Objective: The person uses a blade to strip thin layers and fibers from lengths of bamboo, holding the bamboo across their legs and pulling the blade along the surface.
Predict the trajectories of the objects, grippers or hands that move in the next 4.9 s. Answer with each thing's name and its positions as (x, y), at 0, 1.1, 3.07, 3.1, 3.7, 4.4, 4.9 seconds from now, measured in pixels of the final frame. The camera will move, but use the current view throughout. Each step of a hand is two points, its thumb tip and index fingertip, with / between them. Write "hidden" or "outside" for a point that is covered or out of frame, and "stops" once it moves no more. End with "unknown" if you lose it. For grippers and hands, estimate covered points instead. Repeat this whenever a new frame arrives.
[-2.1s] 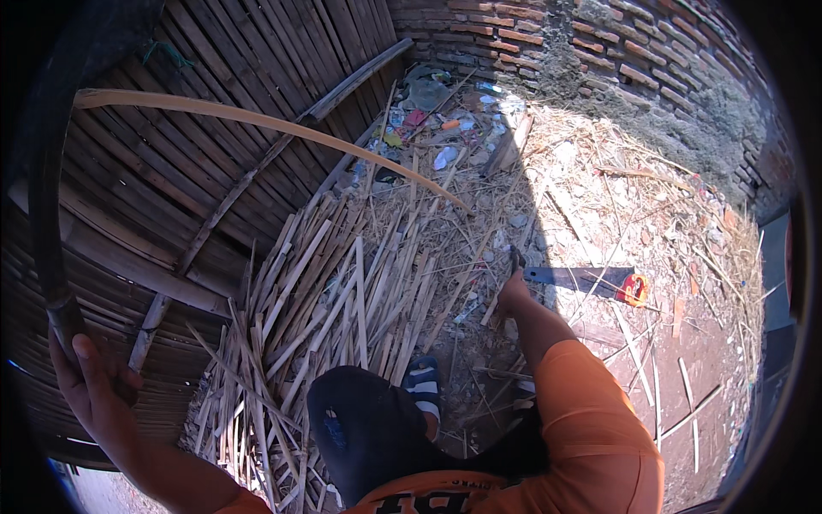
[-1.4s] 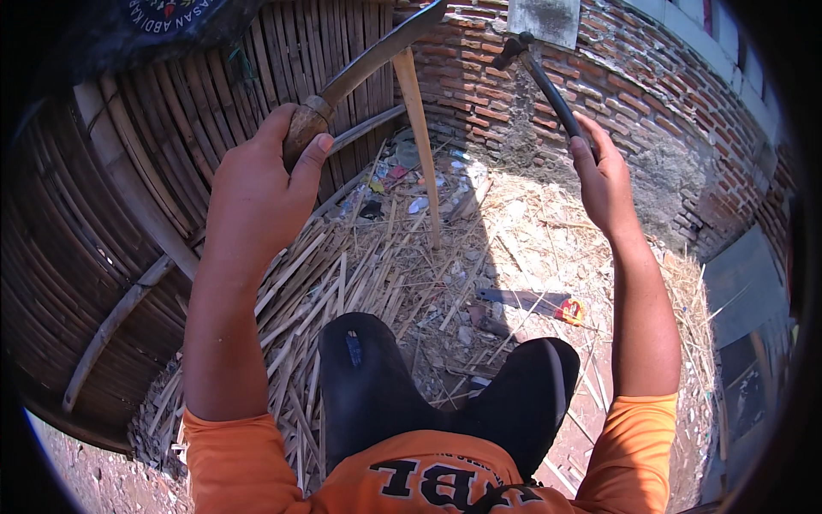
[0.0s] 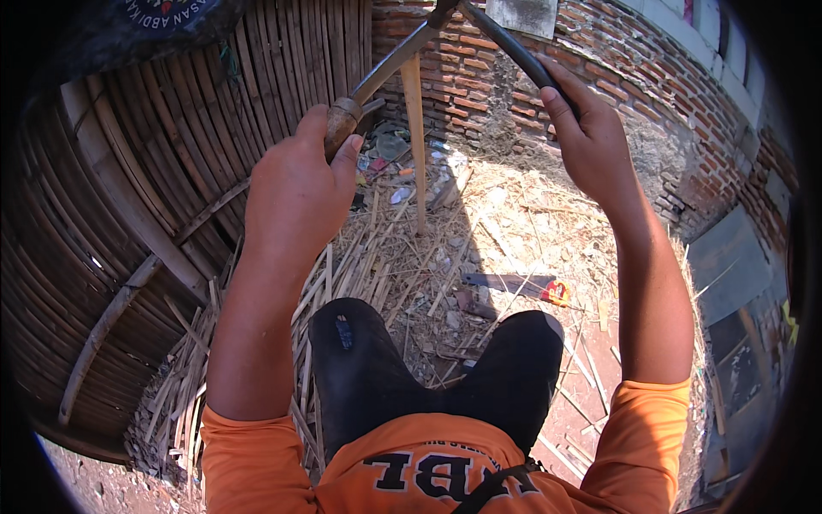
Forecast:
machete with wooden handle: (383, 71) (383, 73) (372, 97) (373, 97) (362, 99) (376, 119) (368, 119)
black-handled hammer: (501, 39) (477, 44) (511, 39) (507, 41) (482, 59) (458, 83) (503, 73)
long bamboo strip: (416, 135) (419, 131) (404, 134) (405, 135) (398, 136) (409, 141) (405, 141)
left hand: (355, 142)/(322, 119) (359, 137)/(326, 112) (345, 164)/(318, 143) (345, 163)/(319, 142) (334, 164)/(307, 141) (346, 179)/(318, 155) (344, 179)/(317, 155)
right hand: (543, 93)/(542, 63) (515, 76)/(510, 49) (519, 86)/(516, 50) (515, 86)/(511, 51) (515, 107)/(511, 75) (486, 119)/(482, 90) (512, 109)/(513, 81)

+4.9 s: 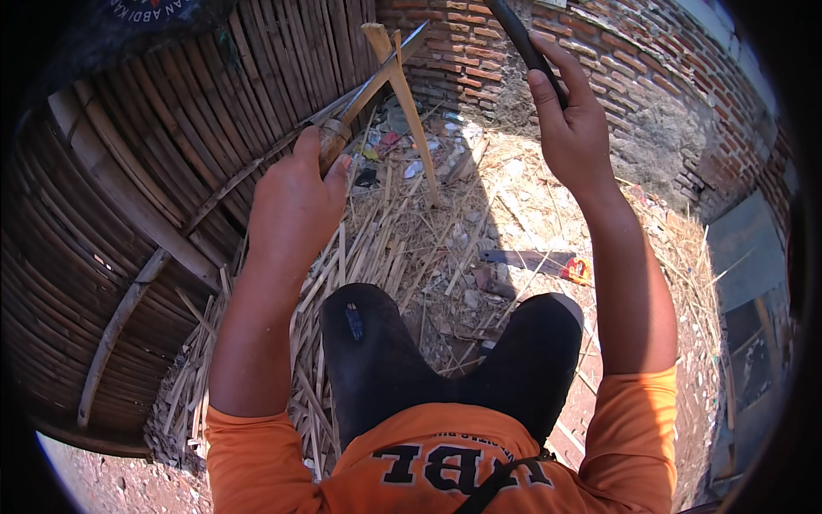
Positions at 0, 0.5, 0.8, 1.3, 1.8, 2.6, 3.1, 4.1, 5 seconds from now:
machete with wooden handle: (367, 93) (369, 119) (370, 120) (378, 139) (394, 116) (481, 151) (481, 144) (422, 180) (384, 265)
black-handled hammer: (519, 36) (457, 88) (465, 71) (460, 115) (483, 207) hidden hidden (479, 231) (479, 231)
long bamboo strip: (411, 116) (405, 128) (405, 124) (406, 124) (412, 96) (462, 106) (488, 117) (425, 135) (365, 261)
left hand: (344, 161)/(313, 136) (345, 176)/(315, 152) (350, 183)/(321, 162) (361, 187)/(335, 167) (373, 169)/(348, 152) (463, 105)/(414, 83) (479, 16)/(493, 38) (343, 42)/(357, 41) (280, 356)/(276, 358)
right hand: (532, 77)/(531, 45) (488, 122)/(485, 93) (490, 115)/(487, 85) (484, 158)/(484, 135) (483, 220)/(496, 209) (492, 199)/(485, 200) (489, 199)/(490, 202) (434, 227)/(444, 235) (416, 288)/(424, 281)

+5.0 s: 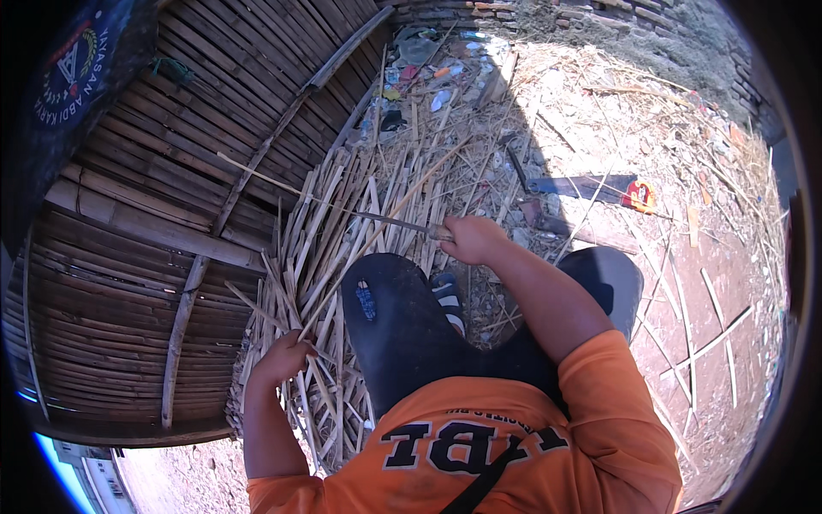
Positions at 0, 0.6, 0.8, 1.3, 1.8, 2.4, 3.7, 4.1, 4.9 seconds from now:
machete with wooden handle: (405, 225) (404, 227) (387, 231) (381, 266) (378, 267) (390, 229) (397, 225) (455, 117) (390, 182)
long bamboo strip: (383, 224) (388, 223) (379, 214) (391, 232) (404, 226) (428, 212) (434, 208) (376, 228) (324, 196)
left hand: (308, 341)/(308, 341) (297, 378)/(304, 386) (298, 390)/(306, 399) (327, 390)/(332, 396) (322, 380)/(327, 392) (335, 379)/(339, 399) (329, 380)/(333, 397) (283, 344)/(280, 346) (117, 309)/(146, 272)
right hand: (442, 245)/(454, 234) (455, 240)/(464, 224) (446, 247)/(451, 227) (444, 258)/(447, 239) (447, 264)/(446, 242) (458, 243)/(459, 226) (469, 234)/(468, 217) (495, 177)/(504, 166) (437, 226)/(448, 207)

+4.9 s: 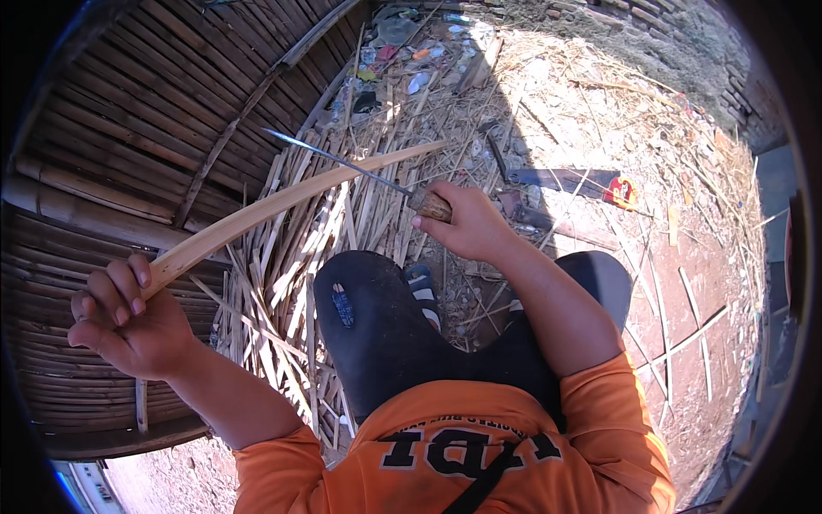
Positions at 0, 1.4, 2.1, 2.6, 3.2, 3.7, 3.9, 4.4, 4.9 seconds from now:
machete with wooden handle: (366, 173) (348, 194) (376, 174) (342, 183) (370, 183) (384, 172) (363, 186) (455, 161) (463, 103)
long bamboo strip: (293, 195) (288, 224) (272, 200) (275, 210) (276, 210) (279, 215) (282, 220) (289, 234) (307, 288)
left hand: (70, 350)/(94, 301) (58, 356)/(83, 362) (66, 295)/(82, 303) (72, 320)/(91, 322) (88, 340)/(109, 343) (98, 352)/(121, 356) (108, 352)/(127, 352) (99, 391)/(122, 388) (117, 448)/(134, 448)
right hand: (418, 224)/(429, 202) (406, 223)/(407, 209) (411, 213)/(413, 201) (394, 217)/(394, 203) (403, 220)/(408, 207) (413, 218)/(419, 207) (402, 224)/(406, 212) (437, 192)/(441, 194) (432, 135)/(436, 138)

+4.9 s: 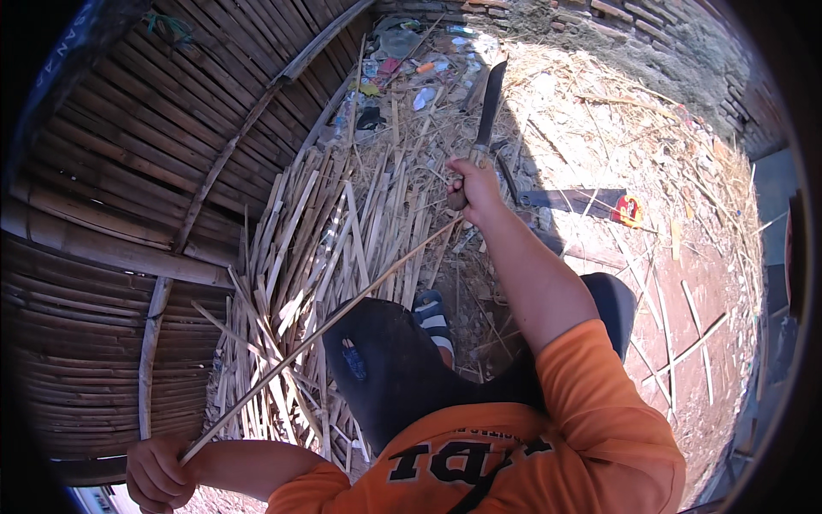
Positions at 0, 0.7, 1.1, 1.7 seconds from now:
machete with wooden handle: (485, 128) (485, 158) (422, 174) (515, 108)
long bamboo strip: (327, 324) (325, 308) (234, 269) (472, 127)
left hand: (140, 499)/(157, 497) (90, 470)/(110, 479) unknown
right hand: (454, 161)/(457, 163) (475, 209)/(478, 201) (467, 230)/(466, 215) (477, 155)/(477, 151)

